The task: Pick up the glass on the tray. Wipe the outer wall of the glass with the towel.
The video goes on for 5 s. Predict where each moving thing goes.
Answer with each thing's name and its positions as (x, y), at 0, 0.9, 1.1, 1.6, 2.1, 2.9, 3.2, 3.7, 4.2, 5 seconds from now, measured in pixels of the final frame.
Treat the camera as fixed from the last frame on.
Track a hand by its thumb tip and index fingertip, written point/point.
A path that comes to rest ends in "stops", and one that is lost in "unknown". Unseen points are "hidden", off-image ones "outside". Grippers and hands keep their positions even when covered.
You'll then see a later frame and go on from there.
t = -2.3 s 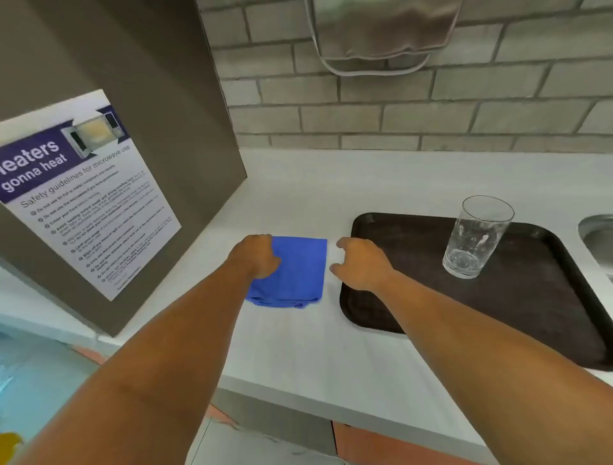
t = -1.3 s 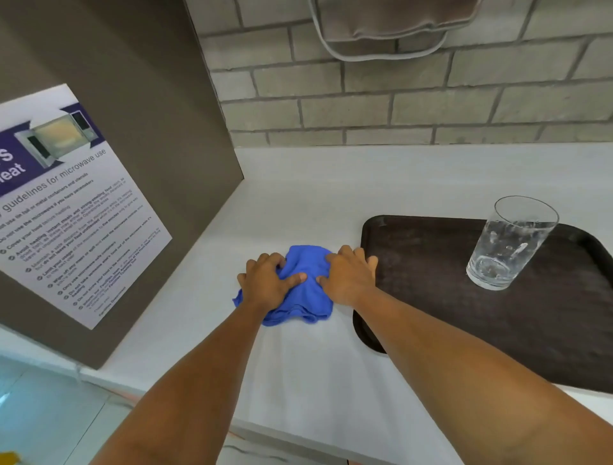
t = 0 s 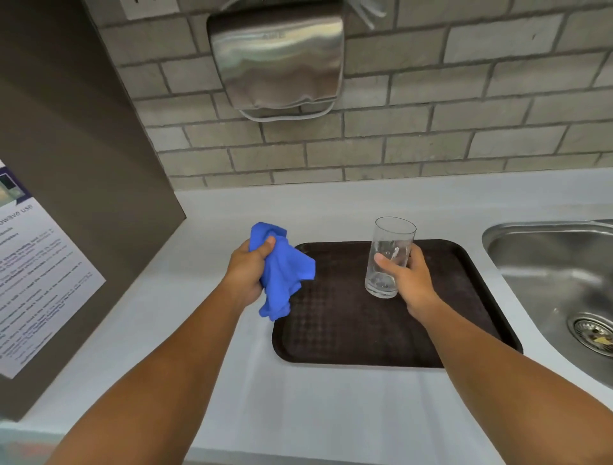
blue towel: (282, 268) (321, 206) (320, 201) (330, 199) (343, 204) (329, 238) (332, 242) (334, 248) (331, 252) (339, 244)
clear drinking glass: (389, 257) (357, 207) (354, 202) (356, 199) (362, 203) (362, 220) (355, 228) (364, 237) stops
left hand: (273, 238)/(276, 241) (342, 164)/(342, 164) (333, 153)/(332, 149) (347, 148)/(333, 154) (349, 155)/(338, 167) (320, 178)/(327, 183) (317, 186)/(320, 197) (324, 191)/(329, 206) (319, 194)/(328, 201) (340, 200)/(334, 212)
right hand: (374, 257)/(391, 243) (360, 186)/(343, 203) (362, 178)/(333, 197) (357, 167)/(330, 186) (368, 171)/(339, 195) (378, 193)/(344, 210) (368, 199)/(350, 218) (377, 211)/(350, 231) (384, 214)/(345, 235) (357, 214)/(347, 232)

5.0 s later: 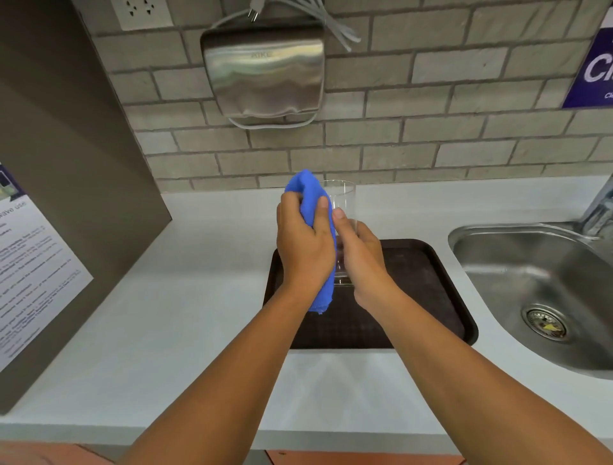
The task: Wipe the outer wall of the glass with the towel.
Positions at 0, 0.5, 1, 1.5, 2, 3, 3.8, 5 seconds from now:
blue towel: (320, 235) (326, 229) (307, 246) (319, 238) (312, 245) (316, 245) stops
left hand: (320, 197)/(315, 208) (330, 195)/(325, 206) (292, 193)/(302, 197) (314, 194)/(311, 194) (304, 190)/(310, 216) (308, 195)/(313, 217) (311, 193)/(318, 213) (311, 193)/(315, 208)
right hand: (335, 210)/(327, 228) (341, 204)/(322, 225) (344, 205)/(322, 222) (336, 208)/(330, 223) (350, 199)/(329, 214) (350, 206)/(333, 223) (354, 202)/(327, 222) (321, 215)/(328, 229)

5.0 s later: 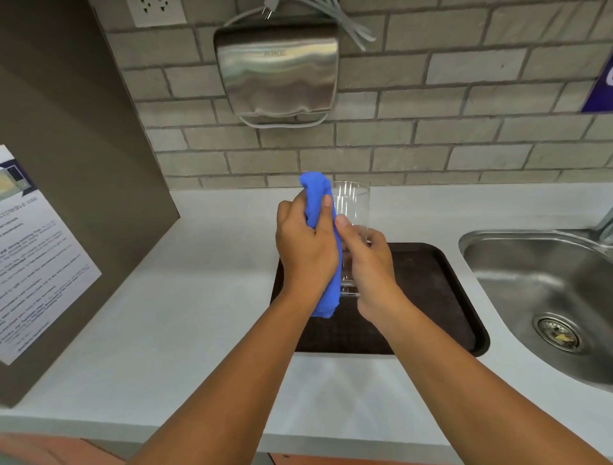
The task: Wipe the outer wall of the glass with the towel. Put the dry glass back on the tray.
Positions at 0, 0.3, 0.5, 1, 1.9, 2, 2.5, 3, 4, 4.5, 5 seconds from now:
blue towel: (329, 245) (331, 239) (316, 253) (317, 252) (316, 252) (322, 253) (319, 268) (316, 265) (300, 290) (304, 289) (287, 287)
clear drinking glass: (351, 238) (354, 232) (348, 233) (346, 233) (348, 229) (352, 234) (350, 239) (370, 252) (381, 260) stops
left hand: (324, 195)/(328, 210) (323, 186)/(328, 201) (314, 202)/(322, 217) (310, 202)/(321, 217) (314, 199)/(322, 217) (317, 199)/(325, 218) (318, 221)/(323, 237) (304, 229)/(309, 236) (287, 253)/(291, 257) (291, 251)/(295, 254) (281, 253)/(295, 254)
right hand: (334, 218)/(339, 232) (358, 207)/(333, 224) (362, 211)/(332, 227) (354, 209)/(340, 229) (360, 207)/(329, 225) (356, 213)/(325, 230) (356, 219)/(324, 240) (361, 246)/(367, 240) (363, 267)/(385, 249) (361, 272)/(388, 248) (297, 264)/(298, 246)

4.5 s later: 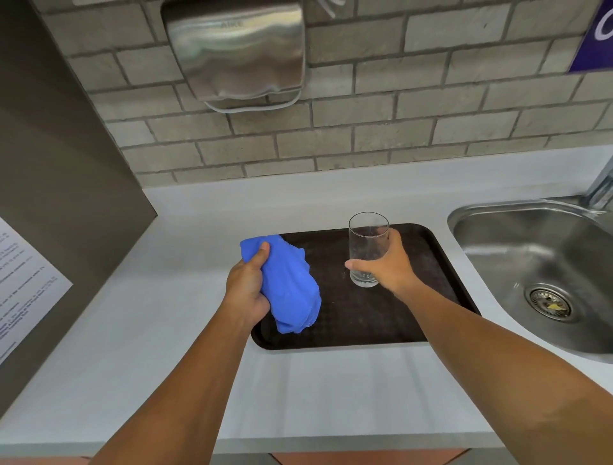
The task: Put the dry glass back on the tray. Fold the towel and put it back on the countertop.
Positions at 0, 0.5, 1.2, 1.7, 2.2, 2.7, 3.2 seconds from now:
blue towel: (286, 284) (266, 285) (184, 308) (165, 347) (198, 317) (203, 316) (203, 315)
left hand: (269, 245)/(275, 248) (256, 249)/(273, 248) (165, 270)/(175, 266) (149, 312)/(157, 312) (190, 291)/(185, 281) (196, 301)/(183, 279) (201, 301)/(177, 280)
right hand: (347, 261)/(374, 233) (274, 260)/(276, 239) (200, 289)/(200, 286) (195, 341)/(184, 291) (219, 317)/(230, 273) (210, 338)/(231, 278) (215, 334)/(234, 275)

